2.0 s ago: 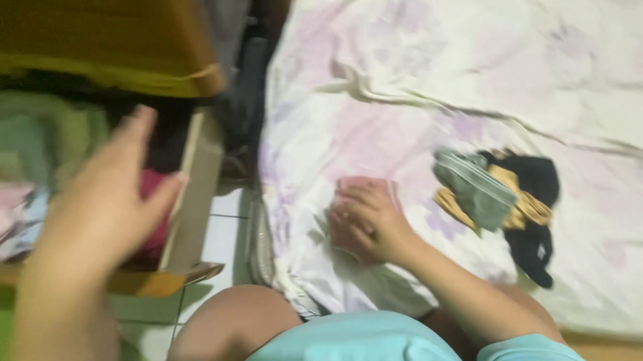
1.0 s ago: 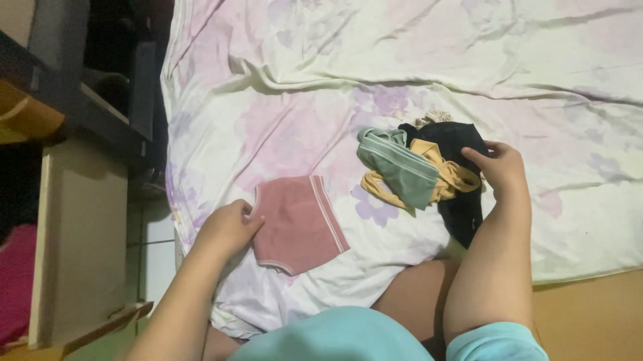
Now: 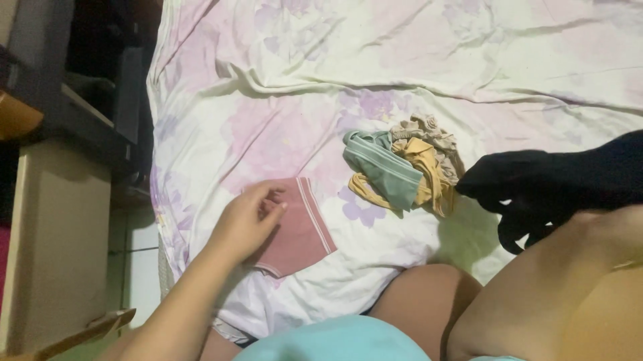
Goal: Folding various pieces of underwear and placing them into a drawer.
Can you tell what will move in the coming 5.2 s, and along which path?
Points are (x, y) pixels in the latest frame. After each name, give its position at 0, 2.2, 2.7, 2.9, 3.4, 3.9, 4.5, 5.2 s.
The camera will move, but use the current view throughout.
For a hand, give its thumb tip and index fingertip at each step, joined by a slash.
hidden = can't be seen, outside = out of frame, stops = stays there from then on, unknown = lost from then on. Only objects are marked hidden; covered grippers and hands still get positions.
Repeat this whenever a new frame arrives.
black underwear: (558, 186) (236, 160) stops
right hand: outside/(619, 171) (334, 114)/(330, 96) (328, 115)/(330, 104) (325, 115)/(325, 101) (329, 126)/(327, 110) (337, 127)/(336, 103) (330, 119)/(324, 98) (292, 135)/(278, 92)

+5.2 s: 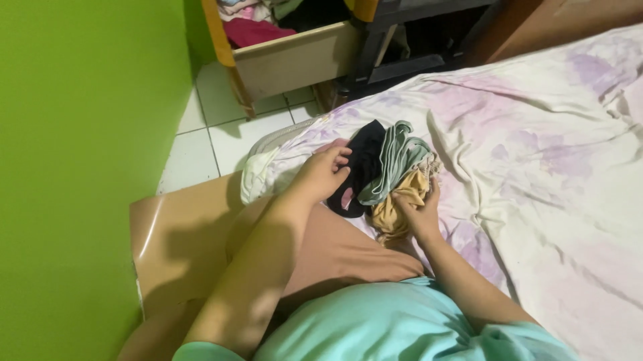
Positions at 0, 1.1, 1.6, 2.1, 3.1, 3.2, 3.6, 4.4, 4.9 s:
sage green underwear with striped waistband: (395, 160) (415, 144) (295, 187) (242, 194) (261, 225) (274, 240) (272, 210) (284, 205) (247, 155)
left hand: (346, 170)/(348, 153) (335, 164)/(333, 147) (247, 164)/(260, 145) (198, 164)/(196, 149) (209, 299)/(219, 280) (231, 318)/(236, 301) (230, 247)/(235, 225) (264, 241)/(242, 223) (212, 175)/(234, 163)
right hand: (401, 196)/(435, 178) (433, 136)/(436, 126) (321, 137)/(311, 121) (268, 189)/(258, 162) (343, 232)/(328, 219) (359, 253)/(334, 241) (314, 193)/(307, 175) (275, 188)/(269, 175) (264, 153)/(258, 139)

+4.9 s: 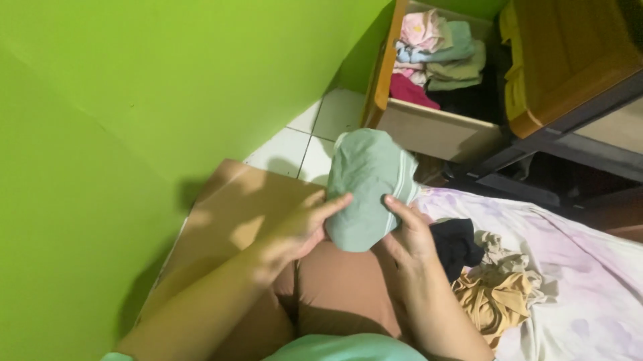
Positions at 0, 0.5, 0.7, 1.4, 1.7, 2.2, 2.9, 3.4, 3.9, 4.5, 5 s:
sage green underwear with striped waistband: (369, 189) (352, 191) (353, 191) (457, 114) (513, 36) (421, 89) (428, 98) (419, 116) stops
beige ruffled underwear: (502, 261) (502, 261) (502, 261) (502, 261) (502, 261) (502, 261) (502, 261) (502, 261) (501, 279) (503, 285) (580, 294)
left hand: (345, 192)/(352, 188) (334, 186)/(340, 183) (333, 187)/(344, 184) (418, 114)/(410, 86) (420, 67)/(430, 41) (398, 94)/(402, 69) (407, 138)/(413, 111) (399, 219)/(408, 206) (361, 241)/(368, 226) (357, 241)/(364, 224) (391, 257)/(398, 223)
right hand: (389, 198)/(383, 180) (376, 207)/(370, 183) (421, 203)/(381, 182) (486, 116)/(489, 104) (527, 42)/(545, 25) (416, 98)/(438, 75) (411, 123)/(411, 99) (497, 270)/(493, 259) (503, 304)/(508, 305) (533, 266)/(534, 267) outside

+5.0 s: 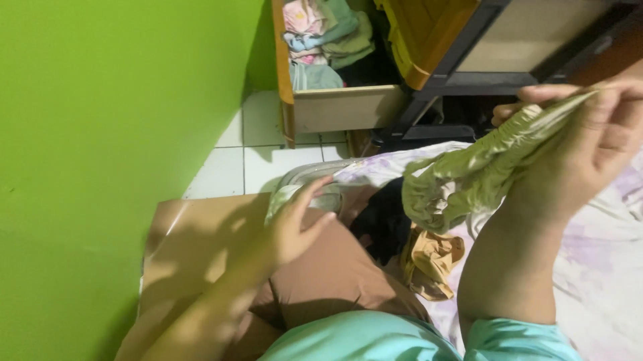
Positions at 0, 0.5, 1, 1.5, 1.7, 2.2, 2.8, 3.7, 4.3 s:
beige ruffled underwear: (477, 170) (311, 258) (310, 252) (300, 200) (315, 206) (289, 175) (285, 171) (253, 171) (247, 174)
left hand: (331, 215)/(328, 180) (304, 229)/(305, 212) (295, 241)/(298, 226) (240, 198)/(265, 188) (284, 214)/(294, 190) (238, 171)/(226, 161) (223, 162)/(216, 158) (286, 197)/(262, 132) (224, 138)/(260, 138)
right hand: (602, 101)/(585, 100) (374, 195)/(367, 194) (344, 275)/(338, 257) (413, 175)/(412, 178) (389, 178)/(390, 179) (384, 171)/(391, 153) (377, 144)/(397, 143) (299, 161)/(304, 128) (313, 161)/(307, 149)

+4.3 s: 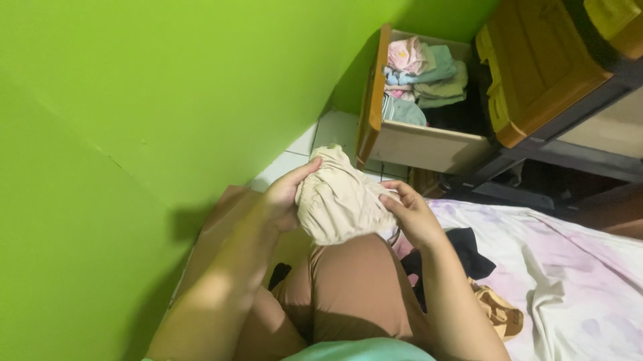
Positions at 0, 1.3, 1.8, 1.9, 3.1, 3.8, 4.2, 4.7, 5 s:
black underwear: (454, 257) (454, 257) (454, 257) (454, 257) (454, 257) (454, 257) (454, 257) (454, 257) (444, 280)
beige ruffled underwear: (342, 199) (363, 200) (357, 190) (347, 182) (417, 110) (399, 129) (396, 116) stops
left hand: (318, 159)/(346, 167) (348, 178)/(365, 181) (333, 176)/(342, 173) (330, 172)/(336, 169) (404, 136)/(398, 102) (393, 144)/(388, 116) (394, 163)/(391, 137) (355, 237)/(354, 221) (358, 247)/(356, 230)
right hand: (382, 199)/(377, 185) (357, 207)/(355, 186) (377, 194)/(366, 179) (398, 192)/(377, 171) (425, 106)/(431, 105) (377, 152)/(375, 132) (403, 136)/(402, 112) (470, 260)/(469, 249) (451, 262)/(457, 254)

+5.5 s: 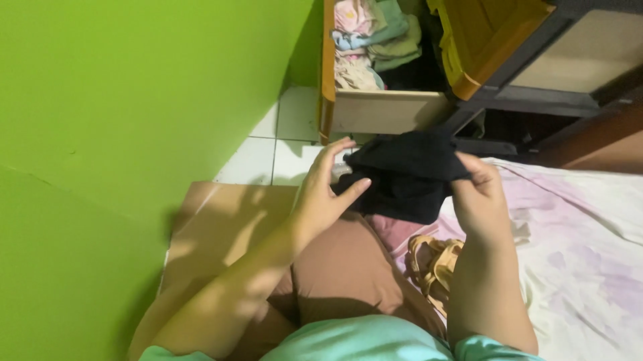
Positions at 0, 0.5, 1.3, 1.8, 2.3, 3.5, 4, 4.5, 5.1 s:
black underwear: (404, 175) (354, 170) (329, 171) (349, 164) (329, 183) (247, 187) (282, 191) (285, 203) (272, 215)
left hand: (366, 185)/(354, 148) (304, 139)/(299, 128) (272, 143)/(295, 128) (248, 146)/(267, 139) (245, 133)/(226, 131) (223, 129)/(182, 110) (300, 189)/(327, 130) (323, 166)/(334, 135) (332, 176)/(342, 165)
right hand: (449, 172)/(441, 157) (438, 169)/(433, 143) (433, 160)/(421, 142) (472, 149)/(452, 142) (455, 158)/(444, 162) (346, 253)/(332, 231) (371, 173)/(362, 156) (366, 189)/(357, 178) (359, 198)/(349, 189)

